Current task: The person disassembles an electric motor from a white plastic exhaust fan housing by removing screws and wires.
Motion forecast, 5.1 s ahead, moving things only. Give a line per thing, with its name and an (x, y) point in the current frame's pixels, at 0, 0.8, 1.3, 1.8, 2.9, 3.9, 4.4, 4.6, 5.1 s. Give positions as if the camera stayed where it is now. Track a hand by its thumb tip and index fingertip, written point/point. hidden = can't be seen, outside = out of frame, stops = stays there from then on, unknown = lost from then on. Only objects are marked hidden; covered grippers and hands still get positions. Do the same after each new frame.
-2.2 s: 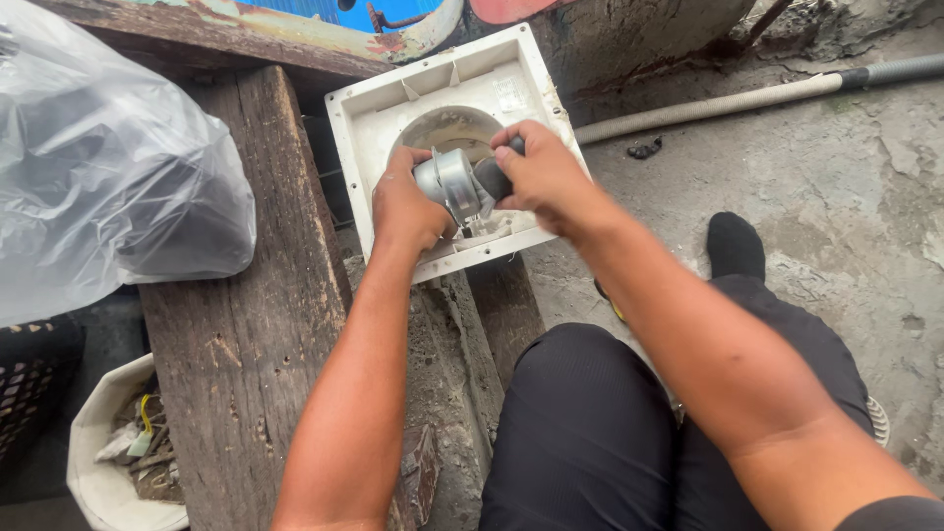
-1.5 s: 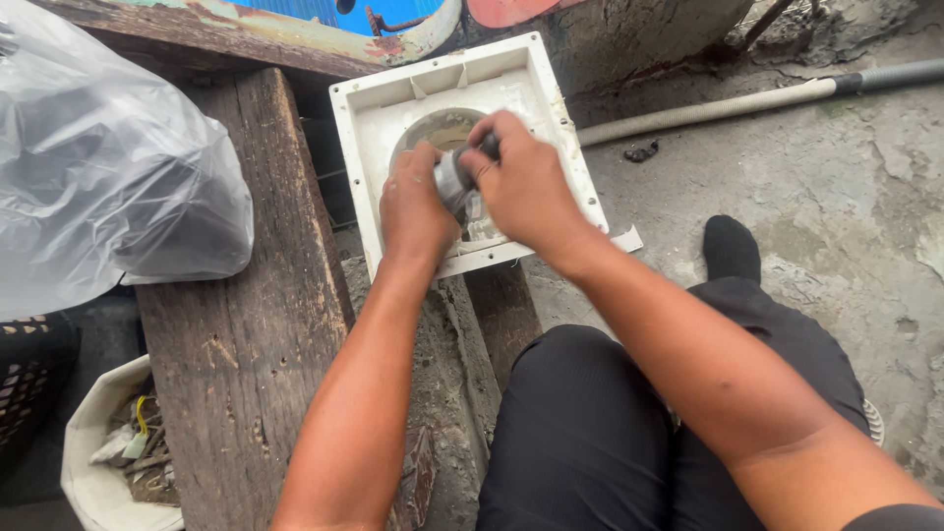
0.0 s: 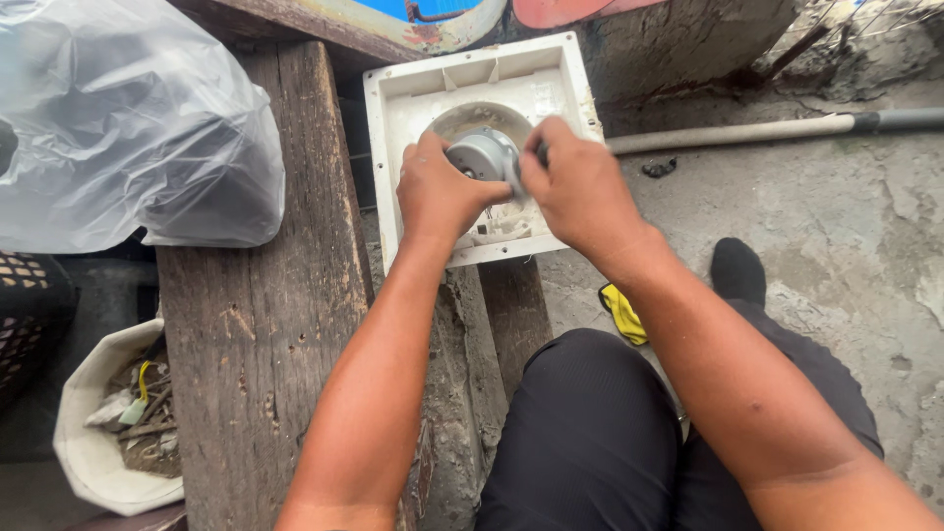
silver electric fan motor: (481, 164) (481, 159) (486, 170) (506, 179) (490, 179) (472, 179) (476, 186) (487, 185) (487, 174)
small black-handled brush: (527, 167) (566, 143) (538, 144) (529, 133) (537, 177) (508, 193) (525, 175) (532, 168) (538, 178)
left hand: (510, 192)/(452, 152) (507, 182)/(445, 157) (500, 208)/(459, 145) (506, 230)/(496, 154) (517, 191)/(459, 180) (477, 149)/(426, 163) (493, 158)/(446, 188) (500, 159)/(480, 196) (481, 145)/(473, 203)
right hand: (519, 156)/(532, 146) (559, 146)/(571, 137) (536, 142)/(542, 128) (531, 124)/(522, 118) (532, 166)/(528, 160) (505, 206)/(521, 189) (524, 180)/(520, 159) (528, 169)/(527, 148) (531, 179)/(530, 170)

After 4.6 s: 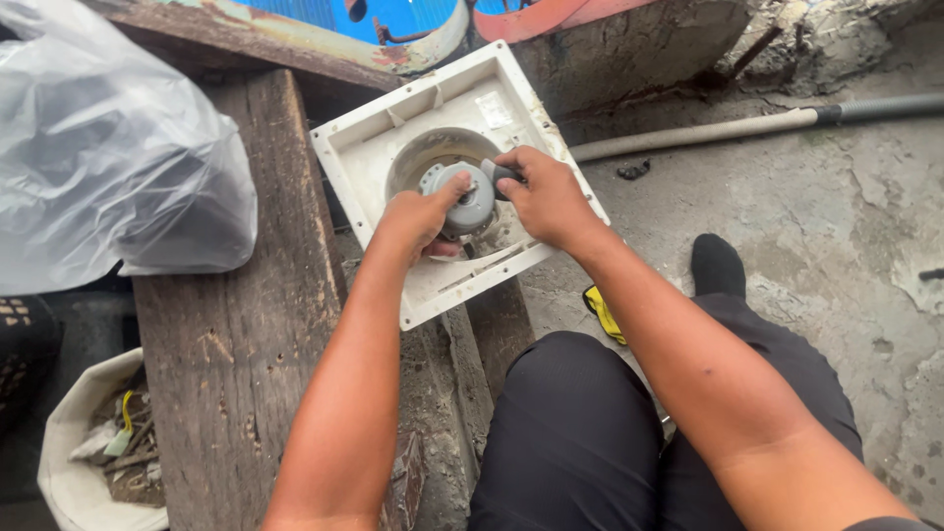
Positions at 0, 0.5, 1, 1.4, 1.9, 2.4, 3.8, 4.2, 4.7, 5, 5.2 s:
silver electric fan motor: (462, 198) (461, 187) (459, 187) (451, 182) (452, 179) (453, 183) (465, 184) (462, 180) (462, 182) (466, 206) (465, 217)
small black-handled brush: (503, 178) (510, 188) (507, 191) (475, 213) (500, 187) (498, 162) (506, 187) (499, 204) (502, 202) (494, 214) (508, 216)
left hand: (471, 172)/(457, 209) (453, 160)/(451, 215) (448, 161)/(442, 219) (442, 158)/(440, 207) (443, 151)/(424, 191) (450, 162)/(442, 203) (446, 159)/(446, 206) (443, 159)/(447, 207) (439, 160)/(444, 208) (446, 164)/(457, 197) (441, 189)/(461, 213)
right hand: (499, 180)/(498, 160) (502, 189)/(502, 181) (506, 200)/(504, 178) (478, 225)/(473, 205) (493, 201)/(493, 183) (492, 161)/(500, 148) (505, 161)/(511, 176) (504, 168)/(507, 187) (503, 175)/(506, 192) (499, 222)/(497, 196) (516, 234)/(512, 206)

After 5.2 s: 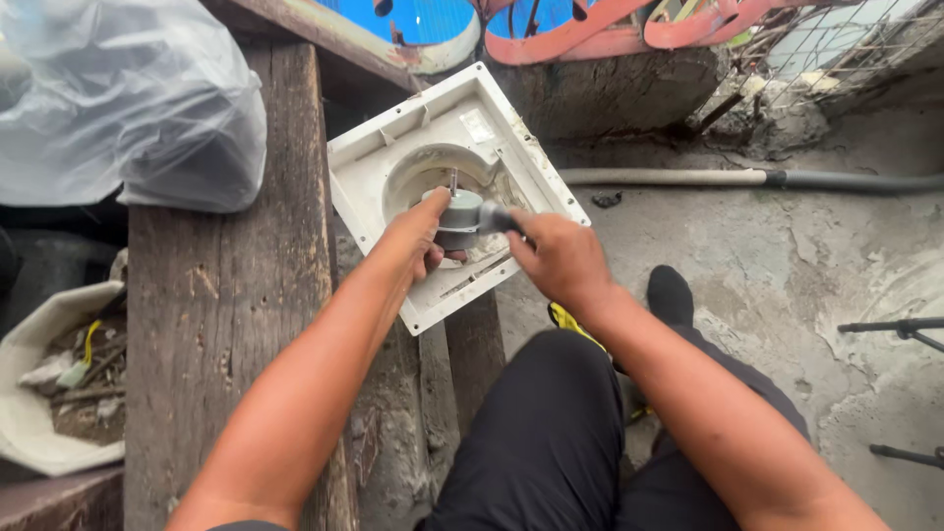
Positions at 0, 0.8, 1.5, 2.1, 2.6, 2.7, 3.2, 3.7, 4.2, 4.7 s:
silver electric fan motor: (460, 220) (468, 240) (470, 244) (473, 250) (468, 244) (471, 244) (475, 250) (470, 242) (458, 230) (461, 237)
small black-handled brush: (503, 220) (510, 210) (513, 207) (505, 222) (505, 217) (512, 218) (508, 227) (516, 204) (520, 199) (507, 221)
white square plastic exhaust fan housing: (450, 198) (461, 232) (465, 238) (468, 240) (467, 231) (472, 236) (470, 234) stops
left hand: (443, 190)/(456, 217) (448, 215)/(464, 238) (482, 246)/(441, 216) (480, 280)/(465, 241) (474, 276)/(465, 230) (474, 276)/(465, 235) (464, 257)/(481, 251) (469, 275)/(461, 237) (449, 220)/(432, 226) (445, 217)/(437, 232)
right hand: (507, 237)/(507, 212) (497, 207)/(510, 206) (503, 203)/(518, 207) (493, 214)/(506, 211) (510, 206)/(512, 209) (511, 207)/(516, 208) (505, 208)/(512, 217) (509, 198)/(514, 200) (518, 192)/(523, 186) (502, 216)/(508, 209)

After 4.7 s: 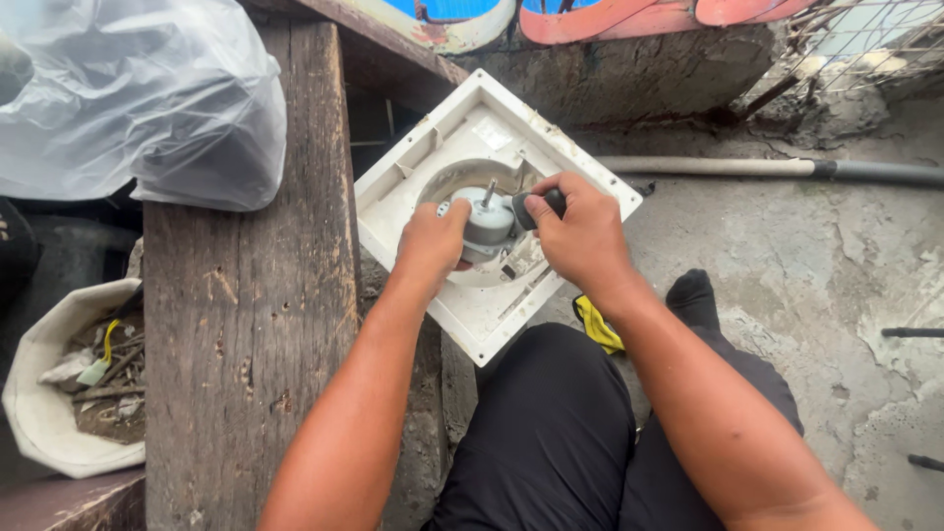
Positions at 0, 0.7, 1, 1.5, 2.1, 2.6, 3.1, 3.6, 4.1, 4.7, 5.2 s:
silver electric fan motor: (481, 223) (484, 226) (485, 230) (493, 246) (466, 218) (471, 225) (471, 223) (472, 222) (473, 220) (462, 224) (463, 223)
small black-handled brush: (534, 208) (521, 215) (523, 220) (526, 229) (506, 212) (517, 219) (500, 206) (517, 226) (524, 205) (508, 229) (510, 224)
left hand: (466, 202)/(454, 217) (479, 203)/(451, 199) (480, 201)/(458, 209) (500, 287)/(483, 196) (483, 211)/(430, 217) (476, 208)/(432, 229) (476, 208)/(429, 224) (475, 207)/(432, 222) (471, 206)/(437, 220) (460, 205)/(415, 225) (460, 203)/(416, 230)
right hand: (529, 203)/(535, 195) (507, 256)/(505, 192) (497, 266)/(496, 208) (512, 253)/(503, 223) (512, 210)/(508, 194) (519, 224)/(514, 209) (511, 208)/(507, 193) (519, 214)/(516, 204) (523, 201)/(524, 198) (513, 220)/(526, 218) (508, 237)/(516, 227)

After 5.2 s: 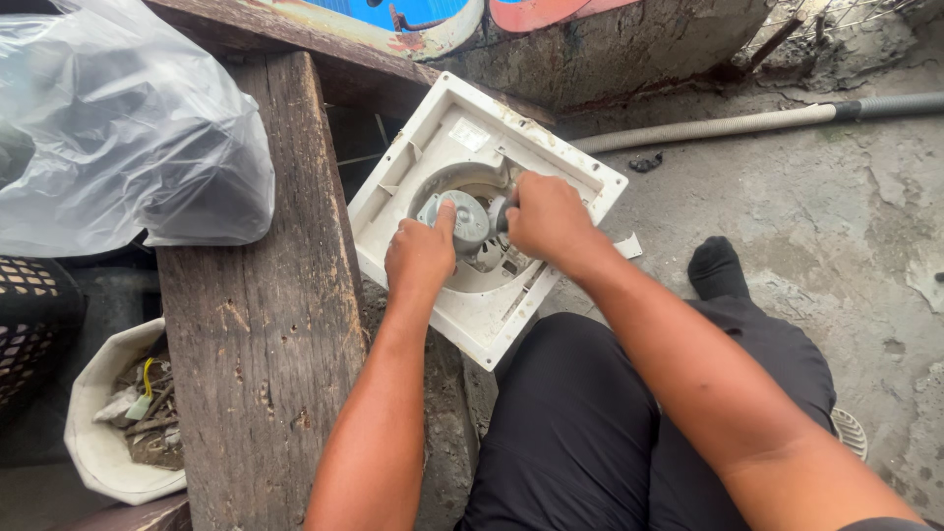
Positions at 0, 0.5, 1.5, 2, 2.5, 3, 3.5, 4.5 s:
small black-handled brush: (504, 215) (501, 228) (508, 212) (504, 189) (511, 248) (503, 213) (510, 251) (509, 203)
left hand: (452, 203)/(417, 235) (449, 204)/(421, 237) (468, 220)/(432, 195) (467, 216)/(430, 192) (465, 213)/(424, 197) (464, 206)/(422, 196) (466, 208)/(428, 199) (466, 208)/(429, 210)
right hand: (504, 229)/(511, 218) (498, 227)/(504, 227) (518, 203)/(508, 197) (524, 193)/(507, 183) (514, 224)/(516, 221) (514, 203)/(517, 202) (512, 221)/(515, 221) (516, 198)/(518, 199)

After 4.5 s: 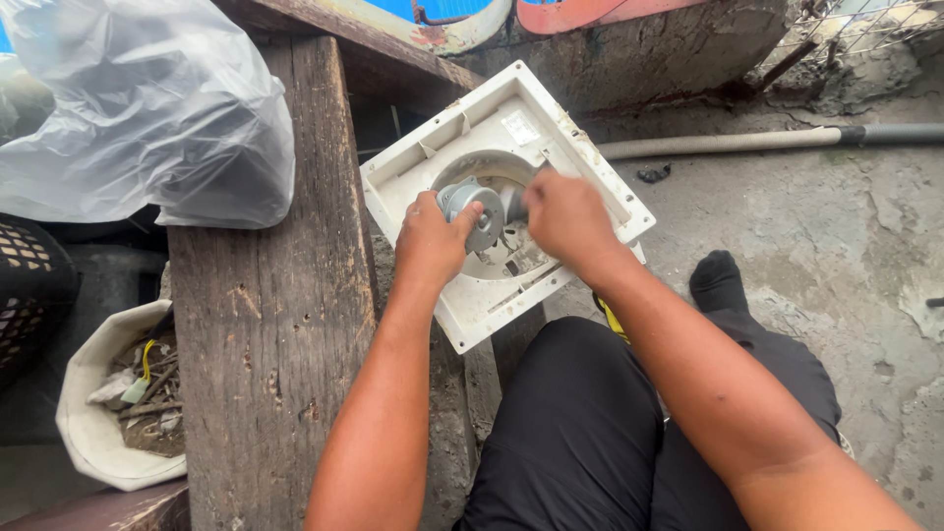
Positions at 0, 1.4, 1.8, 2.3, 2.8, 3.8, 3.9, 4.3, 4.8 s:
silver electric fan motor: (472, 214) (478, 207) (473, 208) (516, 255) (510, 262) (497, 264) (500, 265) (507, 257) (502, 254)
small black-handled brush: (521, 204) (532, 202) (538, 167) (547, 215) (539, 220) (461, 267) (458, 266) (466, 211) (480, 188)
white square plastic exhaust fan housing: (500, 204) (502, 202) (499, 202) (500, 205) (502, 217) (513, 212) (517, 213) stops
left hand: (478, 205)/(439, 205) (490, 228)/(454, 185) (486, 210)/(445, 189) (516, 286)/(493, 221) (511, 291)/(484, 235) (531, 278)/(511, 234) (536, 278)/(520, 241) (538, 282)/(541, 267) (533, 270)/(518, 230)
right hand: (528, 199)/(530, 201) (534, 181)/(533, 180) (544, 170)/(549, 154) (548, 225)/(554, 211) (538, 222)/(547, 208) (470, 261)/(461, 248) (467, 262)/(459, 246) (469, 215)/(478, 196) (495, 192)/(493, 181)

